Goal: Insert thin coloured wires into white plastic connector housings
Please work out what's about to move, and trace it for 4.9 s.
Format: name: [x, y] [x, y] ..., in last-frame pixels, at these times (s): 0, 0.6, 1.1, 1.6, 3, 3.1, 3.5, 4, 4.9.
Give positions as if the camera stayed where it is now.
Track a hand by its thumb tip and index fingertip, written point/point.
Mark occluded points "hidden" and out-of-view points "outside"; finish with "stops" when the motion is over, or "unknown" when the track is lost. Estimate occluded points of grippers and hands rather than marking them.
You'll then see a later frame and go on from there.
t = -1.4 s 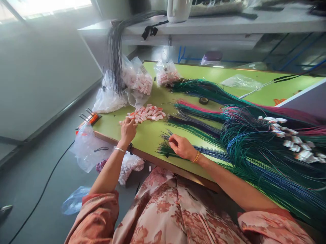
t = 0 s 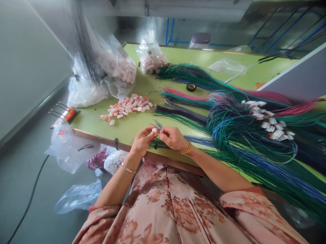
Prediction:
thin blue wire: hidden hidden hidden [190, 137] [192, 141] [192, 140] [193, 140] [177, 136] hidden
right hand: [160, 135]/[162, 139] [158, 137]/[159, 140] [160, 132]/[161, 135] [165, 125]/[164, 126] [160, 135]/[162, 137] [159, 135]/[162, 137] [160, 136]/[161, 139] [167, 116]/[166, 118] [159, 125]/[161, 128]

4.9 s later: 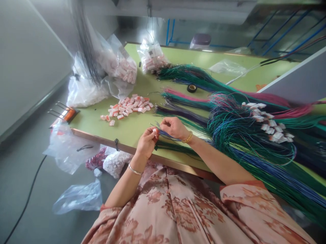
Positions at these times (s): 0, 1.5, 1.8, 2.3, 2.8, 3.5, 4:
thin dark green wire: [188, 130] [190, 138] [180, 138] [178, 132] hidden hidden hidden
thin black wire: hidden hidden hidden hidden [185, 115] [165, 130] [165, 130]
right hand: [160, 126]/[162, 129] [163, 134]/[165, 138] [167, 124]/[166, 126] [173, 113]/[171, 114] [157, 111]/[158, 112] [166, 129]/[168, 131] [164, 129]/[168, 134]

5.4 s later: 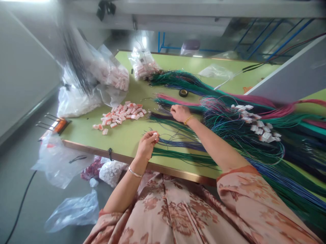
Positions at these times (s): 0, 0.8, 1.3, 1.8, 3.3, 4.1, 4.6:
white and orange connector housing: [156, 136] [156, 134] [159, 128] stops
thin grey wire: hidden [158, 110] [164, 127] [164, 127] [175, 131] hidden hidden
left hand: [158, 134]/[156, 133] [157, 132]/[156, 131] [161, 126]/[158, 125] [161, 127]/[158, 125] [164, 126]/[161, 126] stops
right hand: [172, 112]/[172, 113] [160, 111]/[161, 112] [165, 129]/[166, 130] [166, 129]/[166, 130] [173, 104]/[172, 105] [169, 104]/[169, 104] [170, 100]/[169, 100]

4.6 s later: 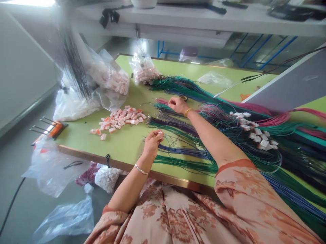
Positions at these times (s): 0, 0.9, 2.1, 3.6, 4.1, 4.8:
thin teal wire: [168, 106] [166, 132] [166, 133] [176, 137] hidden hidden
right hand: [170, 105]/[169, 106] [167, 132]/[167, 133] [167, 135]/[167, 136] [177, 109]/[176, 109] [176, 110]/[175, 108] [176, 107]/[175, 106]

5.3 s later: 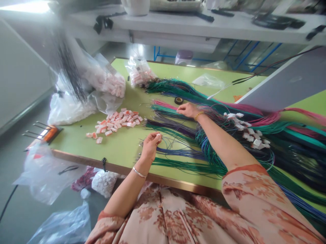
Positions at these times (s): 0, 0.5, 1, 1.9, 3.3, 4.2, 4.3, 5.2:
white and orange connector housing: [159, 136] [159, 136] [162, 134] [160, 129] stops
thin teal wire: hidden hidden [169, 107] [161, 119] [165, 129] [176, 128] stops
thin pink wire: hidden hidden hidden hidden hidden [171, 106] [170, 106] [161, 99]
left hand: [161, 134]/[159, 134] [161, 135]/[159, 134] [164, 133]/[161, 133] [162, 128]/[159, 127] [163, 128]/[160, 127] stops
right hand: [178, 111]/[178, 112] [176, 111]/[175, 111] [172, 110]/[172, 110] [162, 120]/[163, 121] [167, 130]/[165, 132] [171, 108]/[171, 109] [171, 108]/[171, 109] [164, 98]/[163, 99]

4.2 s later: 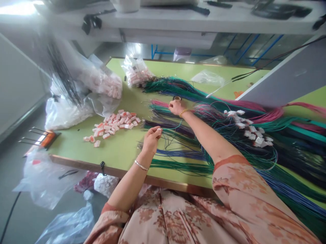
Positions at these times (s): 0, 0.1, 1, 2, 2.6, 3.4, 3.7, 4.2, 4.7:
white and orange connector housing: [159, 130] [159, 130] [160, 130] [160, 130] [160, 132] [171, 122] [246, 101] [238, 114] hidden
thin pink wire: [169, 106] [168, 106] [158, 99] [164, 128] [163, 130] hidden hidden hidden hidden
left hand: [162, 129]/[159, 128] [162, 129]/[159, 128] [162, 130]/[160, 128] [161, 129]/[159, 127] [162, 131]/[160, 129] [157, 125]/[159, 124] [155, 126]/[158, 123] [148, 124]/[154, 122] [112, 136]/[114, 131]
right hand: [169, 108]/[169, 109] [170, 108]/[170, 108] [161, 98]/[161, 99] [165, 129]/[166, 130] [164, 130]/[164, 132] [176, 128]/[175, 122] [237, 109]/[243, 102] [232, 119]/[235, 112] [157, 162]/[157, 162]

